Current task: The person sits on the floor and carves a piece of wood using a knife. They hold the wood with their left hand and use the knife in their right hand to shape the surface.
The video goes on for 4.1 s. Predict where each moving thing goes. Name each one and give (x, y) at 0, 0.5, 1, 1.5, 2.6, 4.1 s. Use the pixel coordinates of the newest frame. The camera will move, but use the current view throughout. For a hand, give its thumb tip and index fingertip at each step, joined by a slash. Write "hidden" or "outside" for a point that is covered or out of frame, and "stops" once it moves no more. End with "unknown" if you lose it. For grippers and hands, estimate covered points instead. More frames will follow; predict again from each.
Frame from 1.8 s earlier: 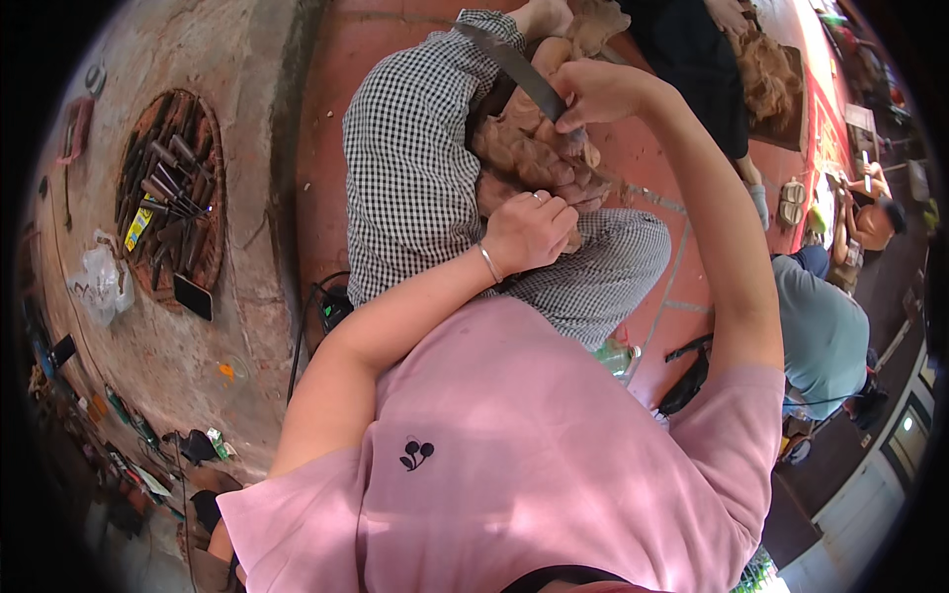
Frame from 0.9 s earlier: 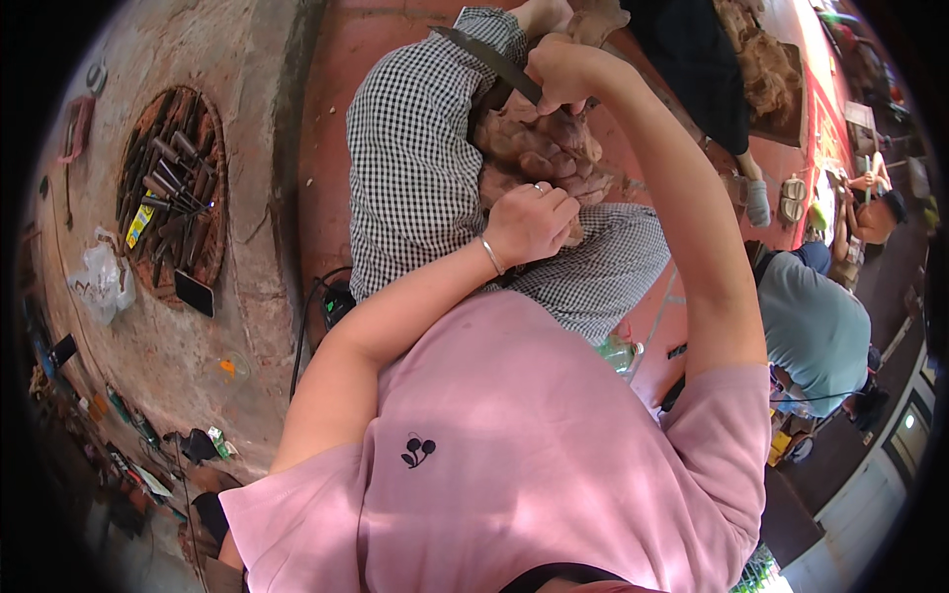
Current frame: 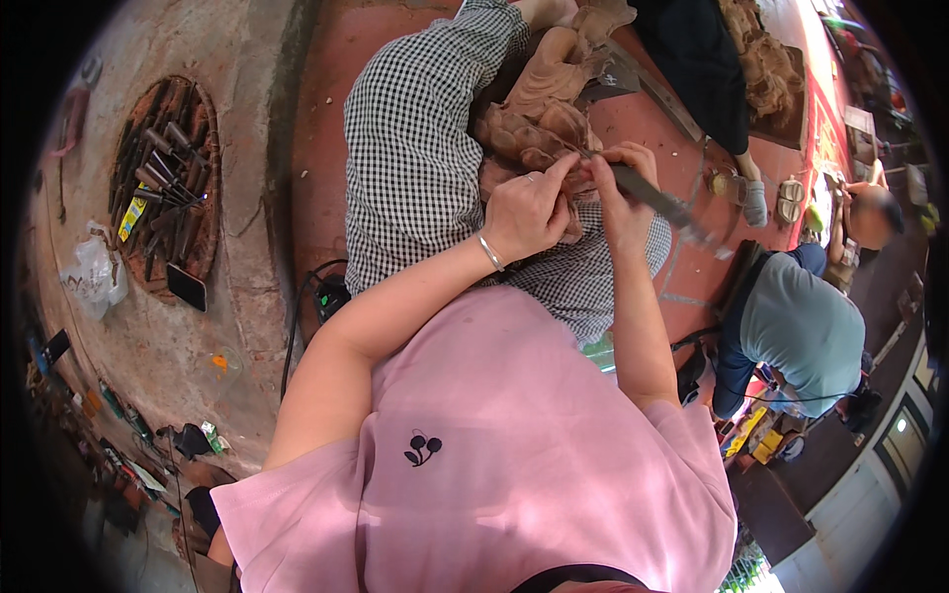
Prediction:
long flat steel carving knife: (649, 196) (628, 196) (630, 194) (618, 206) (612, 144) (622, 95)
left hand: (562, 200)/(571, 154) (558, 200)/(573, 141) (557, 199)/(570, 140) (555, 204)/(567, 147) (573, 206)/(584, 176) (580, 214)/(589, 178)
right hand: (592, 163)/(604, 156) (580, 157)/(590, 154) (577, 152)/(589, 146) (574, 164)/(585, 159) (561, 132)/(561, 120) (564, 125)/(571, 120)

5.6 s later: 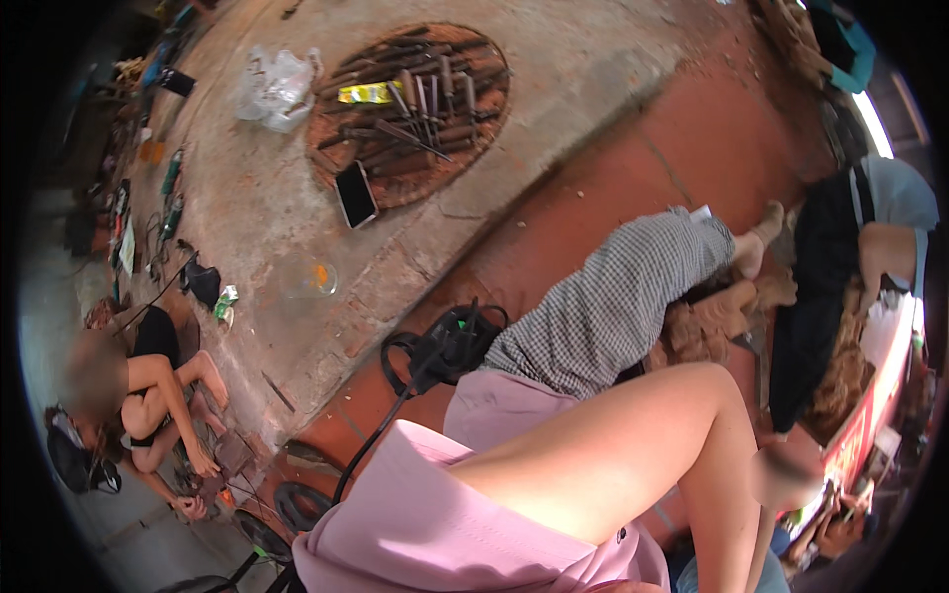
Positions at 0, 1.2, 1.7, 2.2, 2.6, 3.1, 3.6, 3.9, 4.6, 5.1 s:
long flat steel carving knife: hidden (789, 445) (757, 437) (681, 420) (677, 421) (673, 420) (677, 422) (680, 424) (703, 444) (721, 409)
carved wooden statue: (703, 326) (703, 326) (702, 337) (697, 336) (685, 329) stops
left hand: (728, 560)/(739, 552) (746, 590)/(758, 578) (642, 408)/(692, 376) (716, 288)/(696, 287) (709, 279)/(689, 296) (708, 280)/(696, 289) (696, 274)/(674, 280) (703, 279)/(675, 276) (704, 290)/(692, 288) (708, 294)/(695, 294)
right hand: (751, 449)/(757, 451) (754, 429)/(761, 429) (747, 398)/(750, 395) (703, 390)/(708, 395) (696, 391)/(700, 397) (695, 388)/(700, 398) (700, 391)/(696, 396) (701, 397)/(695, 398) (714, 401)/(714, 393) (711, 364)/(716, 365)

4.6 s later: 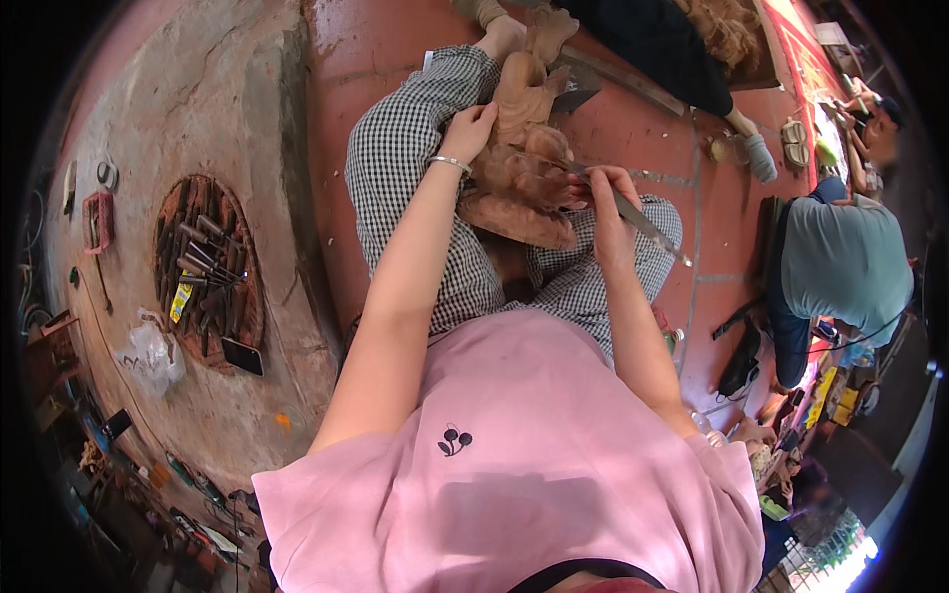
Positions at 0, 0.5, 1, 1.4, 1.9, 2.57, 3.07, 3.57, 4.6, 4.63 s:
long flat steel carving knife: (635, 216) (612, 172) (620, 143) (633, 131) (641, 122) (637, 133) (627, 130) (627, 153) (610, 137) (618, 137)
right hand: (596, 174)/(590, 167) (550, 152)/(562, 146) (559, 142)/(567, 138) (570, 135)/(575, 143) (577, 134)/(579, 136) (580, 132)/(579, 136) (579, 131)/(576, 135) (557, 143)/(571, 141) stops

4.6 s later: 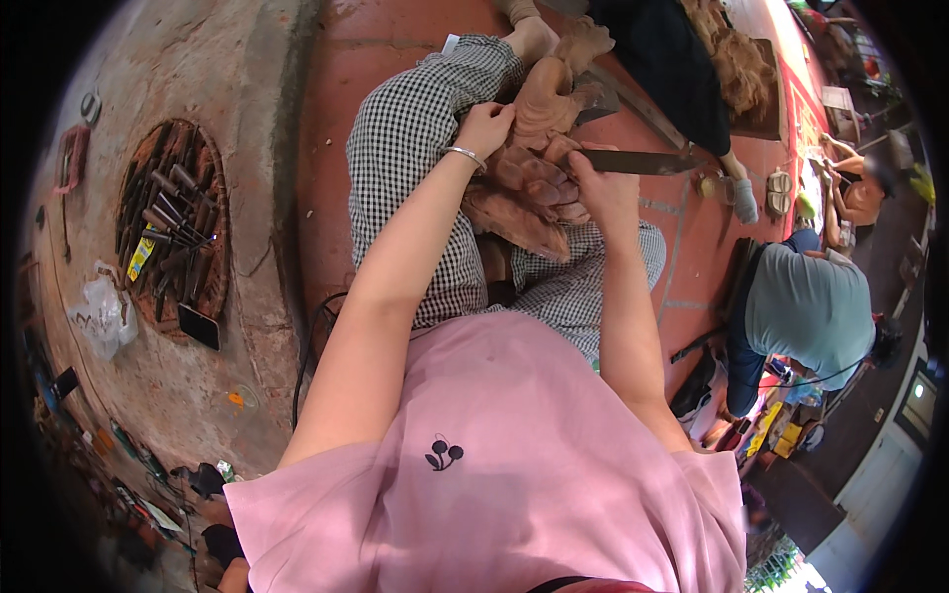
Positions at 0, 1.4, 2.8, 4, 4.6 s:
long flat steel carving knife: (632, 162) (654, 169) (638, 223) (617, 149) (638, 139)
left hand: (512, 105)/(507, 113) (512, 105)/(506, 114) (551, 202)/(560, 162) (545, 219)/(554, 215) (550, 221)/(558, 215)
right hand: (573, 152)/(581, 150) (587, 157)/(586, 156) (612, 189)/(601, 188) (567, 149)/(574, 157) (581, 144)/(584, 146)

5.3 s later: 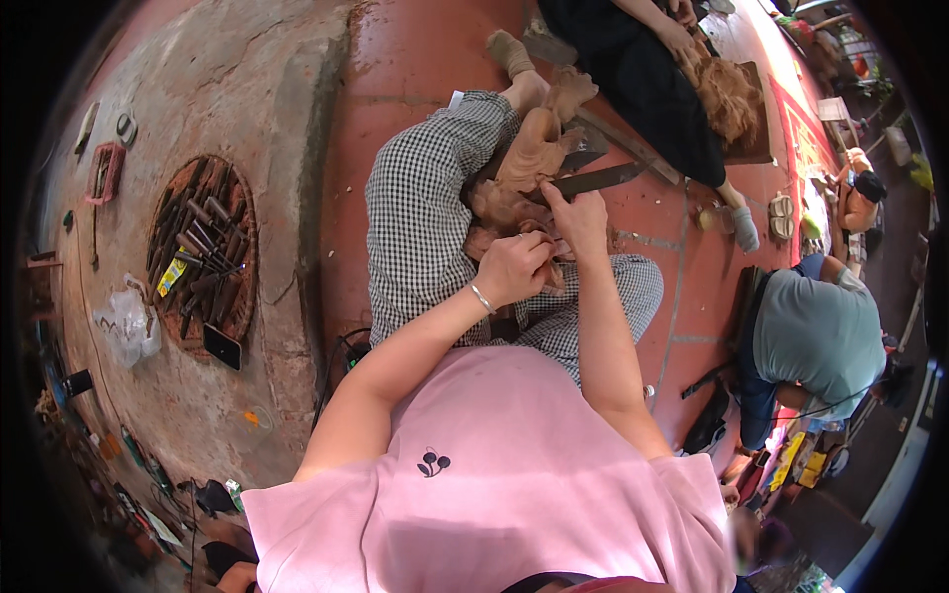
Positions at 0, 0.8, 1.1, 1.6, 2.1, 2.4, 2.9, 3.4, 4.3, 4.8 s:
long flat steel carving knife: (590, 181) (610, 181) (608, 180) (628, 186) (619, 201) (596, 176) (614, 165) (601, 152) (616, 161) (601, 172)
right hand: (549, 188)/(561, 183) (559, 186)/(567, 187) (556, 187)/(565, 189) (585, 187)/(583, 191) (560, 189)/(569, 185) (547, 181)/(559, 182) (557, 184)/(563, 184) stops

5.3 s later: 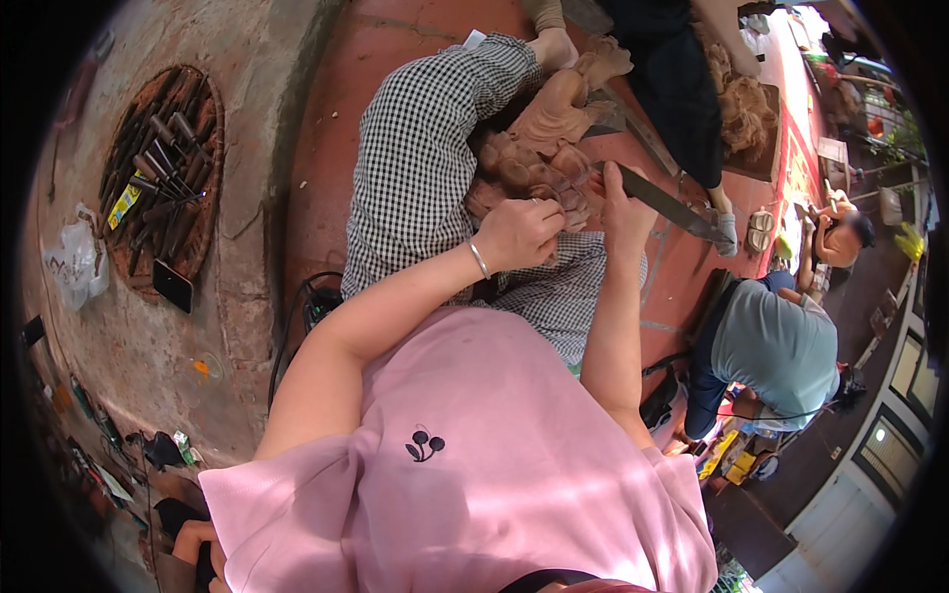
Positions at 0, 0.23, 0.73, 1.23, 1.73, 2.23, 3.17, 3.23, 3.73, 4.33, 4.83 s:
long flat steel carving knife: (661, 202) (626, 186) (631, 179) (634, 174) (652, 169) (641, 146) (579, 94) (557, 95) (545, 83) (529, 79) (493, 110)
right hand: (604, 163)/(605, 164) (570, 162)/(581, 160) (580, 166)/(587, 158) (585, 162)/(587, 161) (585, 161)/(584, 157) (586, 147)/(580, 159) (558, 150)/(566, 149) (551, 152)/(563, 150) (548, 147)/(555, 141) (549, 144)/(555, 136) (540, 157)/(556, 147)

